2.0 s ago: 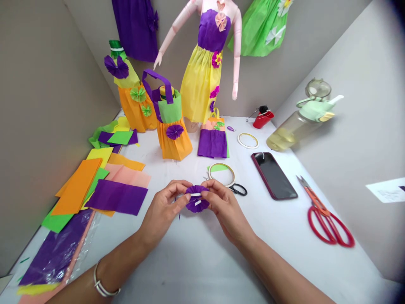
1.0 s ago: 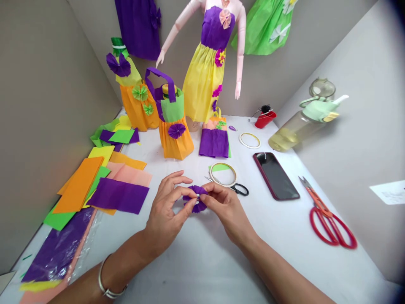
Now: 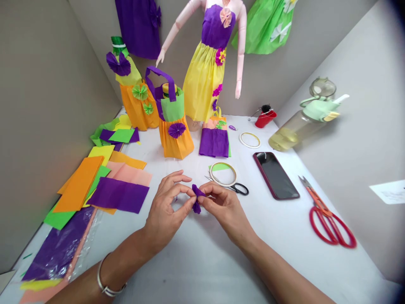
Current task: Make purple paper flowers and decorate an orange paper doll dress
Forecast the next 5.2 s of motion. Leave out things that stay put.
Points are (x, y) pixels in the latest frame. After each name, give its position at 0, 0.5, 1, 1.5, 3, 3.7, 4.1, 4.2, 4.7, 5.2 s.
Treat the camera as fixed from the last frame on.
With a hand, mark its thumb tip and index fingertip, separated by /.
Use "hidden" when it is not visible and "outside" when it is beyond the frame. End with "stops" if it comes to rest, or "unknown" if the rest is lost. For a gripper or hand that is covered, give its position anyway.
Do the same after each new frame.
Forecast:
purple pleated paper flower: (197, 198) (197, 199) (197, 199) (192, 201) (196, 199) (201, 191) stops
left hand: (192, 195)/(194, 198) (192, 196)/(194, 200) (192, 195)/(191, 193) (194, 193)/(190, 183) (191, 195)/(191, 198) (180, 182)/(180, 185) (197, 197)/(195, 183) (195, 195)/(194, 182) (196, 198)/(195, 185) (186, 190)/(182, 188)
right hand: (197, 197)/(198, 200) (198, 196)/(199, 199) (198, 197)/(199, 200) (197, 199)/(197, 200) (198, 197)/(198, 199) (207, 189)/(208, 191) (205, 191)/(204, 193) (203, 192)/(201, 194) (198, 197)/(198, 198) (201, 194)/(201, 196)

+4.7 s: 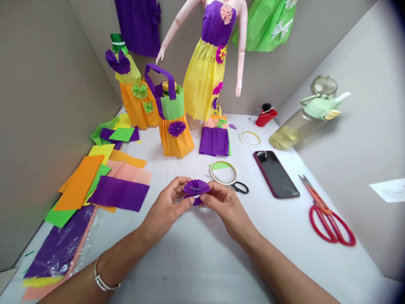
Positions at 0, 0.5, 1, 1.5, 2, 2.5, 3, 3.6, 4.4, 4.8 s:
left hand: (196, 196)/(195, 183) (186, 189)/(182, 187) (192, 194)/(195, 195) (190, 194)/(194, 195) (189, 194)/(192, 197) (190, 189)/(186, 181) (194, 194)/(192, 182) (195, 195)/(193, 184) (191, 193)/(195, 195) (190, 193)/(195, 196)

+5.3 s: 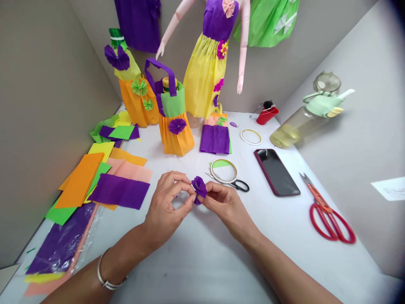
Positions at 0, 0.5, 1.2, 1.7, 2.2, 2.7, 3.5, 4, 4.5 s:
purple pleated paper flower: (199, 190) (201, 189) (201, 186) (189, 178) (197, 180) (188, 147) (183, 140) stops
left hand: (190, 193)/(194, 196) (191, 192)/(191, 194) (181, 187)/(190, 179) (183, 181)/(185, 177) (189, 186)/(191, 183) (169, 157)/(159, 149) (187, 141)/(160, 120) (183, 140)/(160, 120) (184, 139)/(162, 120)
right hand: (197, 196)/(199, 200) (199, 195)/(197, 195) (205, 190)/(199, 189) (208, 182)/(205, 184) (203, 183)/(204, 187) (197, 145)/(198, 147) (192, 139)/(193, 140) (190, 135)/(193, 137) (186, 136)/(184, 125)

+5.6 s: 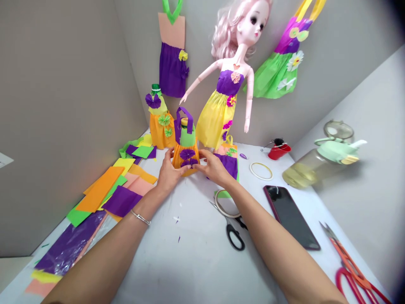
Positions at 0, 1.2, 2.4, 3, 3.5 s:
left hand: (191, 165)/(175, 147) (186, 164)/(181, 149) (189, 168)/(180, 148) (186, 165)/(179, 145) (161, 143)/(162, 149)
right hand: (195, 164)/(192, 156) (194, 166)/(191, 157) (193, 166)/(190, 158) (198, 163)/(198, 151) (211, 117)/(211, 132)

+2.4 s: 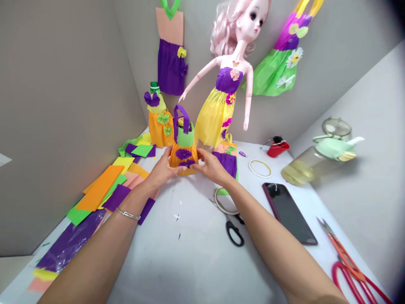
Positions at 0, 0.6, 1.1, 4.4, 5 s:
white tape roll: (227, 201) (227, 201) (227, 201) (227, 201) (211, 226)
small green paper piece: (222, 193) (222, 193) (222, 193) (222, 193) (206, 205)
left hand: (188, 166)/(179, 146) (185, 163)/(178, 143) (161, 141)/(162, 147) (136, 174)/(151, 169) (199, 211)/(207, 207)
right hand: (192, 164)/(190, 156) (197, 161)/(197, 149) (211, 115)/(210, 130) (239, 216)/(233, 216) (225, 213)/(217, 206)

